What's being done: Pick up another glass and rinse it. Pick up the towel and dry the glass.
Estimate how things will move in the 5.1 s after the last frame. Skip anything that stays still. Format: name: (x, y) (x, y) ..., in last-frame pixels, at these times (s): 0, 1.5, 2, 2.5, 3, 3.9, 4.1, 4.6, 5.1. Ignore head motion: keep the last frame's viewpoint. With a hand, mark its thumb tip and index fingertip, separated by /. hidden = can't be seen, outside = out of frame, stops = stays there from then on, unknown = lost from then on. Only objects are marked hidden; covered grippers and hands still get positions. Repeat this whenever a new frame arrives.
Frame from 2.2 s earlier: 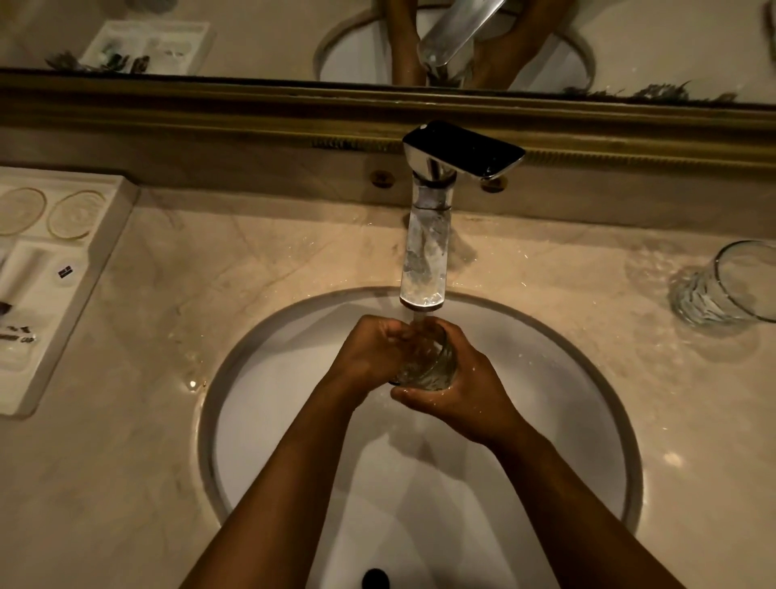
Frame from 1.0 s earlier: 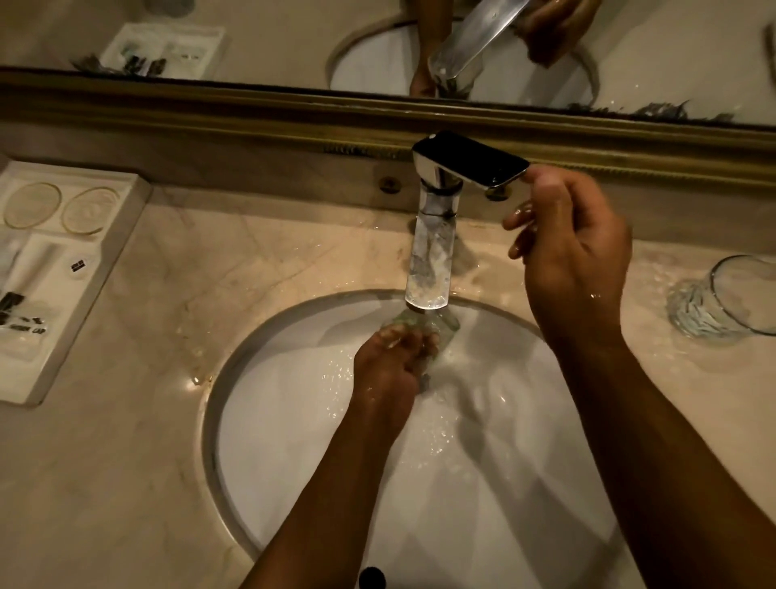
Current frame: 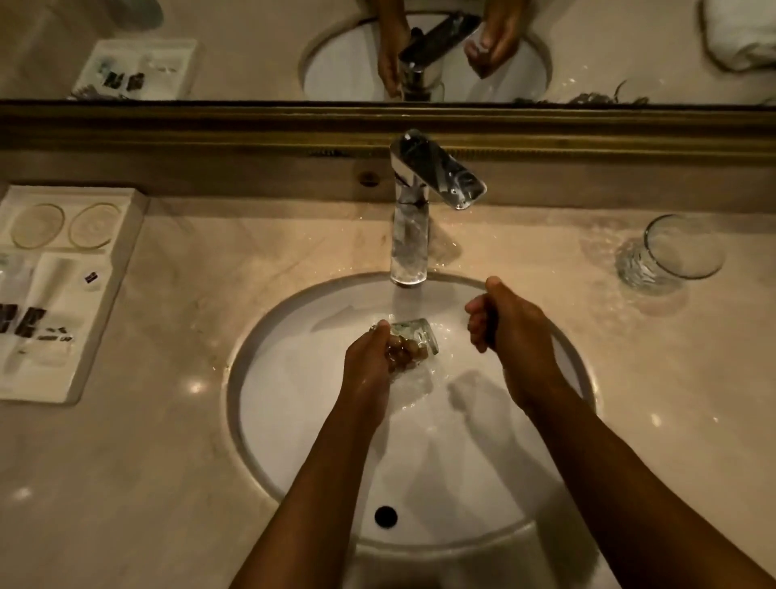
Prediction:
green-tinted drinking glass: (411, 345) (762, 467) outside outside outside outside outside outside outside
left hand: (387, 324)/(401, 339) (741, 454)/(766, 459) outside outside outside outside outside outside outside
right hand: (491, 279)/(465, 313) outside outside unknown

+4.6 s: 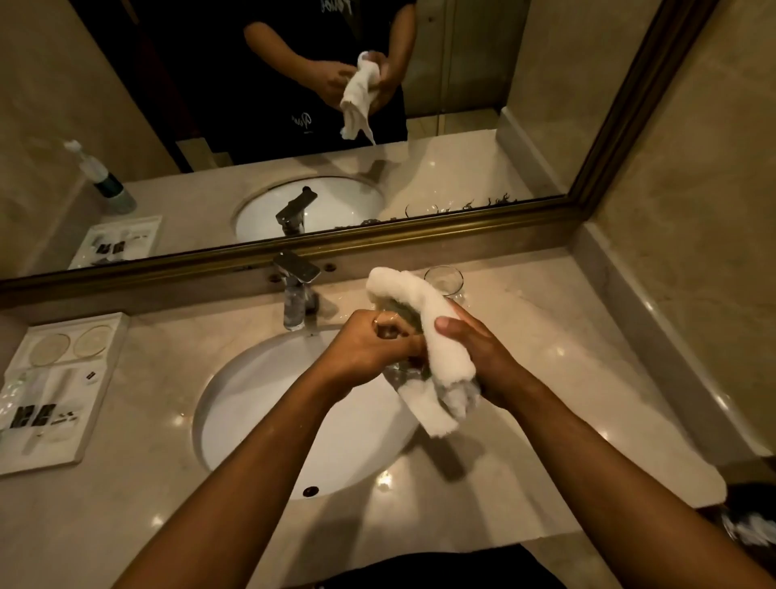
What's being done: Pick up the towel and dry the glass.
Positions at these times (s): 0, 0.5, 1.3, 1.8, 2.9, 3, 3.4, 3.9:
green-tinted drinking glass: (403, 352) (400, 315) (390, 350) (362, 331) (340, 375) (350, 375) (360, 376) (363, 386)
white hand towel: (434, 346) (425, 323) (427, 367) (409, 367) (390, 424) (395, 444) (381, 388) (399, 440)
left hand: (424, 340)/(420, 343) (412, 287)/(421, 311) (341, 294)/(367, 323) (378, 324)/(361, 314) (331, 343)/(339, 345) (337, 344)/(345, 347) (351, 344)/(354, 345) (361, 353)/(363, 354)
right hand: (435, 316)/(422, 300) (434, 297)/(432, 283) (418, 362)/(422, 328) (402, 360)/(405, 329) (391, 405)/(399, 347) (381, 427)/(386, 372) (383, 407)/(379, 361) (368, 400)/(374, 403)

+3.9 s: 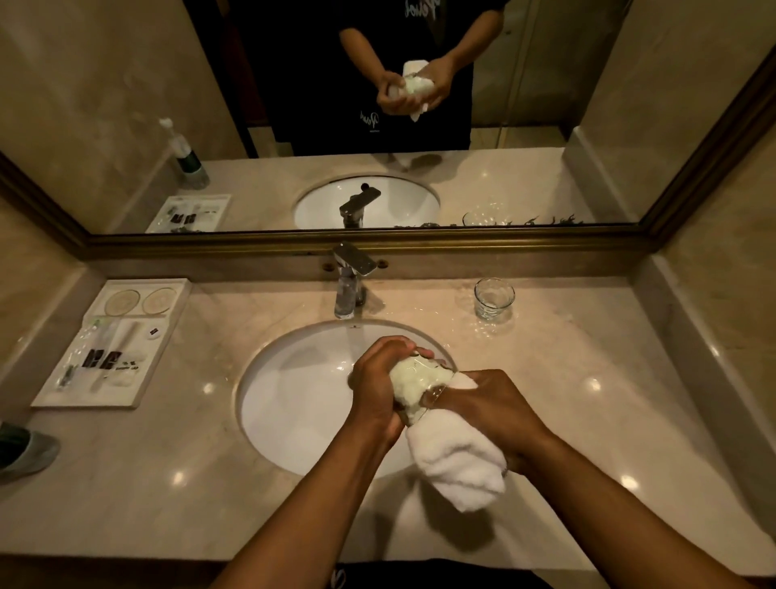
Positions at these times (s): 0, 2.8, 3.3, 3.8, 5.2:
green-tinted drinking glass: (417, 381) (439, 351) (461, 353) (482, 356) (600, 303)
white hand towel: (451, 440) (465, 403) (518, 390) (568, 379) hidden
left hand: (420, 349)/(420, 351) (443, 320)/(439, 317) unknown
right hand: (425, 395)/(429, 400) (457, 381)/(444, 374) unknown

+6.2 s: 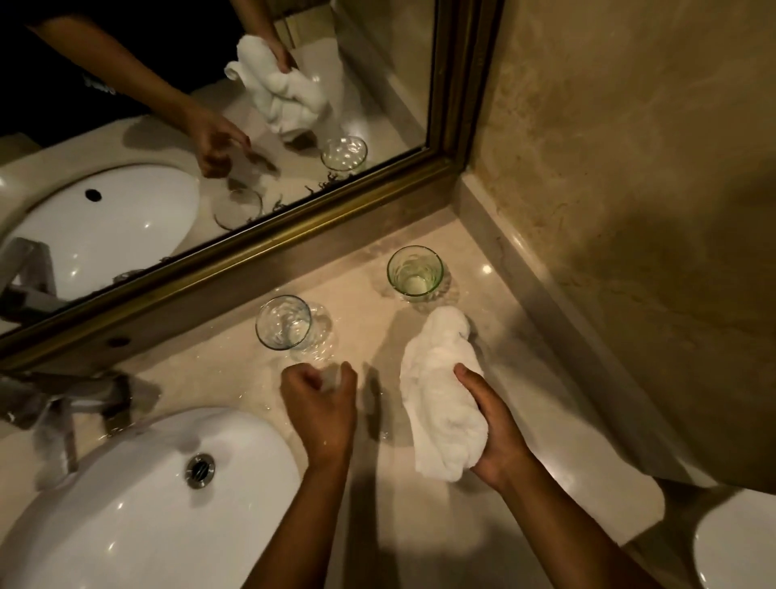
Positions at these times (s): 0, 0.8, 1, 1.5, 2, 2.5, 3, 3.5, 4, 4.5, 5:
clear drinking glass: (287, 324) (287, 331) (268, 370) outside outside outside outside outside outside outside outside
white hand towel: (443, 392) (382, 401) (355, 408) outside outside outside outside outside outside outside outside
left hand: (344, 364)/(316, 370) (317, 349)/(269, 314) (297, 404)/(249, 348) outside/(108, 560) outside outside outside outside outside outside outside
right hand: (447, 372)/(428, 368) (381, 381)/(377, 370) (340, 396)/(344, 365) outside outside outside outside outside outside outside outside

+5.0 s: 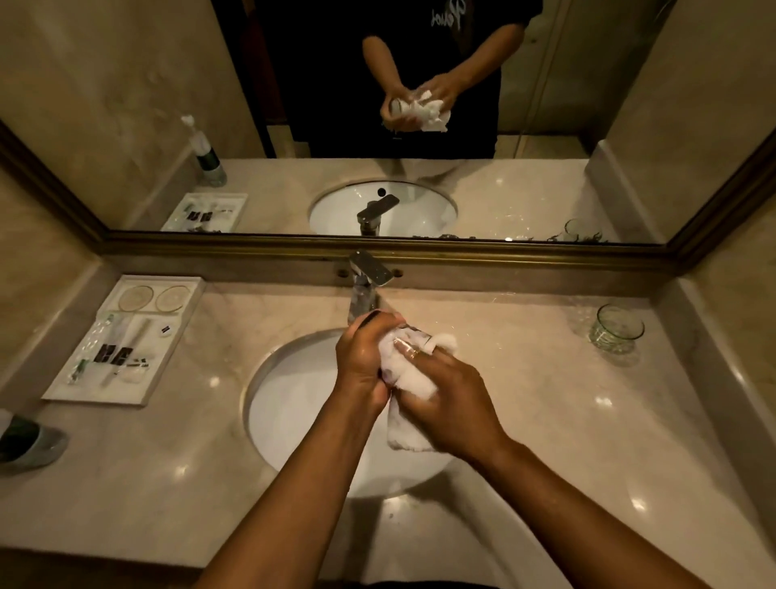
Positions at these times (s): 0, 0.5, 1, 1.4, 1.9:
clear drinking glass: (400, 353) (399, 319) (406, 348) (371, 319) (417, 341)
white hand towel: (416, 395) (435, 389) (422, 398) (464, 413) (472, 366)
left hand: (408, 321)/(403, 316) (402, 299)/(422, 278) (408, 321)/(404, 315) (362, 283)/(374, 274) (394, 312)/(425, 313)
right hand: (401, 383)/(395, 345) (438, 380)/(433, 368) (412, 372)/(399, 341) (466, 429)/(449, 421) (482, 377)/(478, 328)

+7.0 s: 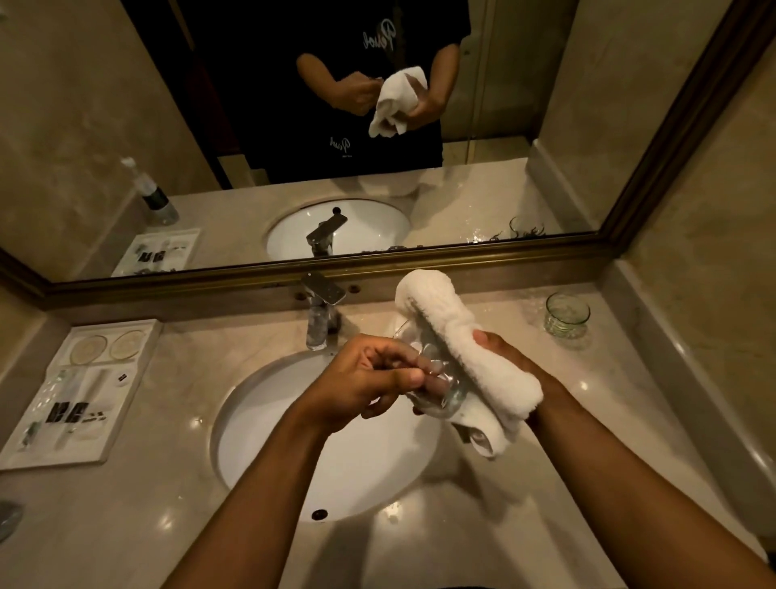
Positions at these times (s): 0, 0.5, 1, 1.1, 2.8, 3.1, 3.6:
clear drinking glass: (432, 370) (414, 350) (390, 360) (387, 355) (494, 345) (495, 316) (499, 312)
white hand towel: hidden (459, 359) (445, 370) (461, 356) (569, 355) (594, 379) (604, 397)
left hand: (422, 370)/(433, 367) (409, 332)/(423, 324) (372, 326)/(385, 333) (365, 323)/(378, 331) (509, 370)/(497, 310) (517, 337)/(489, 298) (519, 328)/(490, 295)

